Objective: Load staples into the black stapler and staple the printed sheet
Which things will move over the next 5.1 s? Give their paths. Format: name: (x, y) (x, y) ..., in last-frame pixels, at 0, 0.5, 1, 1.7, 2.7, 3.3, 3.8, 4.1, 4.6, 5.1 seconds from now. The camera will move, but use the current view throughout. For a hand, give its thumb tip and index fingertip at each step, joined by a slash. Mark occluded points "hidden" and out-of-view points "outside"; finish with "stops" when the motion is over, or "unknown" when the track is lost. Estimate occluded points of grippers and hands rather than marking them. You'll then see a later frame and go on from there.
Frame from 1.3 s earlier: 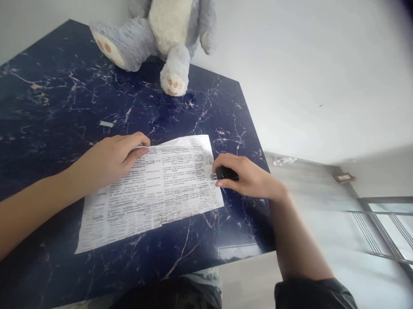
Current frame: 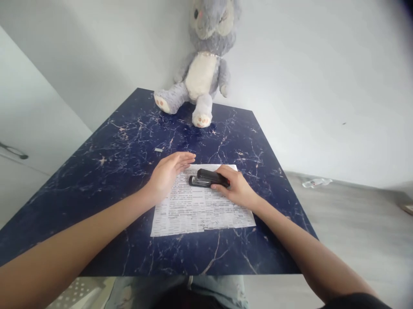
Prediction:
black stapler: (209, 179) (208, 184) (212, 183) (213, 173) (226, 166) (212, 183) stops
short piece of staples: hidden hidden hidden hidden hidden hidden (248, 159) (241, 155) (242, 152) (242, 152)
left hand: (182, 153)/(193, 156) (184, 154)/(193, 160) (186, 156)/(194, 161) (191, 164)/(192, 161) (194, 174)/(198, 176) (211, 202)/(213, 202) (160, 149)/(165, 140) (157, 155)/(164, 154) (185, 161)/(190, 162) (196, 175)/(197, 171)
right hand: (214, 184)/(216, 181) (225, 185)/(218, 177) (220, 191)/(214, 176) (232, 183)/(218, 175) (231, 174)/(230, 167) (220, 208)/(211, 209) (251, 160)/(244, 160) (244, 160)/(239, 158) (230, 183)/(222, 167) (220, 189)/(212, 174)

